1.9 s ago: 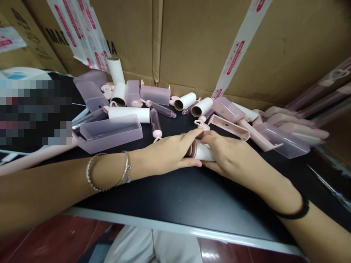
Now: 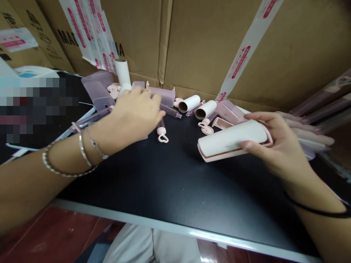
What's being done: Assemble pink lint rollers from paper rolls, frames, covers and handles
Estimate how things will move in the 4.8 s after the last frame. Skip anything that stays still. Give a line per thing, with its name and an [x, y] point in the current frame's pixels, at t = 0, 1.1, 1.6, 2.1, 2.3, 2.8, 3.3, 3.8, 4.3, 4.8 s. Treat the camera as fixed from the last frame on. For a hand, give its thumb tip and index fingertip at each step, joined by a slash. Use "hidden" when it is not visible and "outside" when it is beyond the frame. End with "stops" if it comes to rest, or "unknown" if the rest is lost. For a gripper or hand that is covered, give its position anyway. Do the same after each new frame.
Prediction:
white paper roll: [233, 138] [216, 135] [268, 128] [258, 132] [223, 138] [142, 76] [133, 76] [169, 114] [175, 123] [176, 129]
pink roller frame: [235, 153] [233, 129] [276, 108] [267, 108] [244, 108] [158, 71] [149, 70] [187, 116] [191, 127] [191, 133]
translucent purple cover: hidden [113, 129] [202, 151] [217, 160] stops
purple handle with heart loop: [161, 129] [161, 129] [161, 129] [161, 129] [161, 129] [161, 129] [167, 102] [218, 131] [217, 140] [218, 145]
left hand: [167, 116]/[160, 107] [123, 131]/[107, 116] [190, 160]/[200, 127] [210, 150]/[201, 110] [231, 166]/[227, 121] [152, 57]/[162, 60] [143, 60]/[147, 65] [188, 106]/[181, 103] [194, 122]/[186, 107] [200, 127]/[191, 112]
right hand: [234, 142]/[243, 122] [220, 146]/[221, 136] [298, 118]/[302, 111] [312, 126]/[314, 119] [267, 147]/[276, 139] [185, 107]/[181, 111] [170, 113]/[170, 110] [222, 140]/[217, 124] [223, 147]/[216, 143] [214, 156]/[218, 149]

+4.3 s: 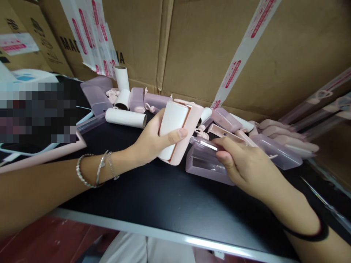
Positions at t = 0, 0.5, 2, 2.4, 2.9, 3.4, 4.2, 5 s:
white paper roll: [172, 130] [173, 136] hidden [225, 161] [229, 166] [230, 159] [215, 166] hidden
pink roller frame: [186, 134] [187, 139] hidden [225, 148] [227, 154] [233, 146] [215, 155] hidden
translucent purple cover: [210, 166] [210, 166] [210, 166] [214, 164] [216, 168] [215, 166] [216, 168] [332, 150]
purple handle with heart loop: [211, 147] [212, 151] hidden hidden hidden hidden [253, 126] hidden
left hand: [190, 129]/[182, 114] [195, 135]/[187, 119] [201, 160]/[193, 117] [193, 170]/[194, 134] [194, 173]/[195, 135] [194, 173]/[195, 137] [193, 172]/[191, 135] [192, 171]/[191, 138]
right hand: [217, 153]/[211, 149] [208, 162]/[212, 155] [316, 115]/[297, 110] [242, 136]/[243, 140] [240, 137]/[247, 143] [251, 129]/[251, 136] [218, 149]/[221, 147] [343, 127]/[339, 132]

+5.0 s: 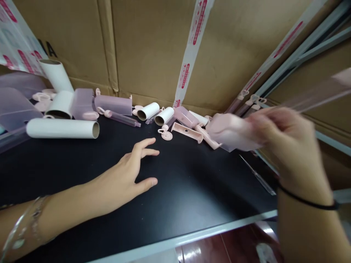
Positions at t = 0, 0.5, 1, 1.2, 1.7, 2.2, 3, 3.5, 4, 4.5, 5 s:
white paper roll: [236, 139] [244, 146] [239, 147] stops
pink roller frame: [236, 125] [245, 139] [240, 140] stops
translucent purple cover: [235, 142] [244, 148] [239, 148] stops
purple handle with heart loop: [313, 95] [274, 121] [263, 124] stops
white paper roll: [165, 116] [165, 116] [165, 116] [165, 116] [164, 117] [133, 136] [150, 150] [149, 153] [143, 154] [151, 147] [160, 136]
round pink end cap: [167, 136] [167, 136] [167, 136] [167, 136] [167, 136] [167, 137] [169, 138] [170, 144] [169, 144] [175, 138] [183, 131]
left hand: [155, 177]/[153, 143] [152, 178]/[156, 149] [151, 180]/[159, 155] [152, 178]/[159, 158] [152, 164]/[154, 147] [141, 135]/[142, 133] [157, 163]/[155, 143] [156, 166]/[156, 145] [123, 125]/[119, 123] [105, 125]/[107, 120] [110, 128]/[117, 123]
right hand: [249, 119]/[249, 122] [249, 135]/[251, 133] [250, 132]/[252, 132] [213, 120]/[206, 121] [159, 120]/[165, 107] [159, 137]/[160, 130] [168, 134]/[158, 131] [172, 138]/[146, 129] [149, 144]/[151, 139] [156, 139]/[158, 135] [165, 129]/[168, 127]

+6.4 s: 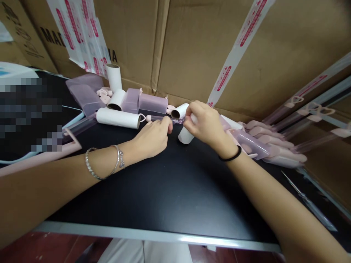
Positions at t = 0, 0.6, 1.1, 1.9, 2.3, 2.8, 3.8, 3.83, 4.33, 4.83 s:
white paper roll: [188, 131] [188, 126] [187, 126] [192, 143] [179, 127] [173, 134] [176, 144] [176, 144] [190, 157] [191, 159]
round pink end cap: [184, 142] [181, 136] [182, 135] [222, 143] [193, 108] [184, 116] [189, 133] [189, 133] [213, 138] [210, 141]
left hand: [160, 135]/[169, 132] [161, 138]/[170, 135] [163, 139]/[171, 136] [189, 159]/[184, 140] [187, 139]/[180, 124] [176, 113]/[182, 124] [182, 122]/[186, 135] [181, 122]/[185, 135] [188, 129]/[204, 153] [191, 133]/[204, 151]
right hand: [188, 119]/[186, 120] [187, 113]/[187, 114] [186, 116]/[185, 116] [201, 153]/[205, 126] [259, 120]/[250, 121] [224, 141]/[220, 136] [261, 116]/[236, 129] [264, 115]/[236, 131] [224, 144]/[208, 141] [215, 146]/[199, 141]

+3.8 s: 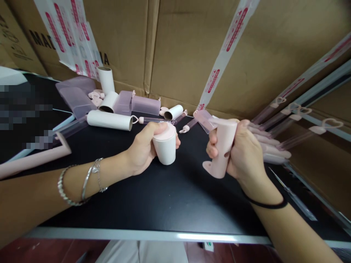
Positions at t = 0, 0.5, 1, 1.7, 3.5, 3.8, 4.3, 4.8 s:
white paper roll: [165, 144] [179, 156] [180, 158] [169, 145] [177, 130] [174, 135] [177, 138] [178, 140]
round pink end cap: [165, 131] [187, 138] [188, 140] hidden hidden hidden hidden hidden
pink roller frame: [222, 149] hidden hidden [182, 143] [186, 143] [181, 148] [181, 152] [184, 154]
left hand: [169, 122]/[175, 135] [175, 129]/[193, 152] [178, 132]/[193, 150] [180, 132]/[174, 114] unknown
right hand: [244, 115]/[222, 130] [208, 143]/[195, 141] [199, 144]/[187, 141] [176, 151]/[174, 152] [187, 128]/[186, 119] [187, 126]/[181, 123] [193, 125]/[183, 127] [194, 124]/[183, 127]

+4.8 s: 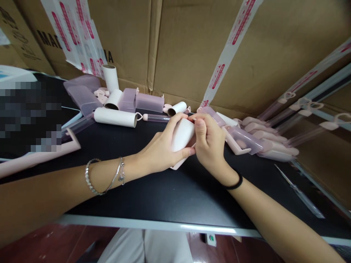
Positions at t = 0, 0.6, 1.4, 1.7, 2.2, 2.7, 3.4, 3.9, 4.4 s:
white paper roll: [183, 135] [186, 136] [162, 128] [163, 129] [176, 121] [196, 146] [191, 171] [159, 145] [164, 151]
pink roller frame: [190, 145] [197, 135] [174, 127] [175, 127] [175, 108] [191, 135] [203, 164] [172, 142] [178, 152]
translucent purple cover: [246, 140] [246, 140] [245, 139] [252, 120] [200, 143] [213, 137] [216, 151] [216, 151] hidden
purple handle with heart loop: [155, 118] [155, 118] [155, 118] [155, 118] [155, 118] [155, 118] [155, 118] [188, 108] [210, 136]
left hand: [197, 151]/[187, 116] [187, 151]/[188, 121] [176, 125]/[171, 120] [175, 122]/[172, 119] [178, 122]/[165, 108] [193, 152]/[185, 141] [196, 156]/[187, 140] [167, 116]/[168, 123] [178, 123]/[177, 128]
right hand: [198, 119]/[187, 123] [215, 122]/[189, 112] [241, 136]/[242, 130] [241, 127]/[251, 119] [210, 126]/[193, 131] [215, 127]/[208, 121] [191, 116]/[180, 114] [190, 120]/[189, 115] [212, 132]/[207, 136]

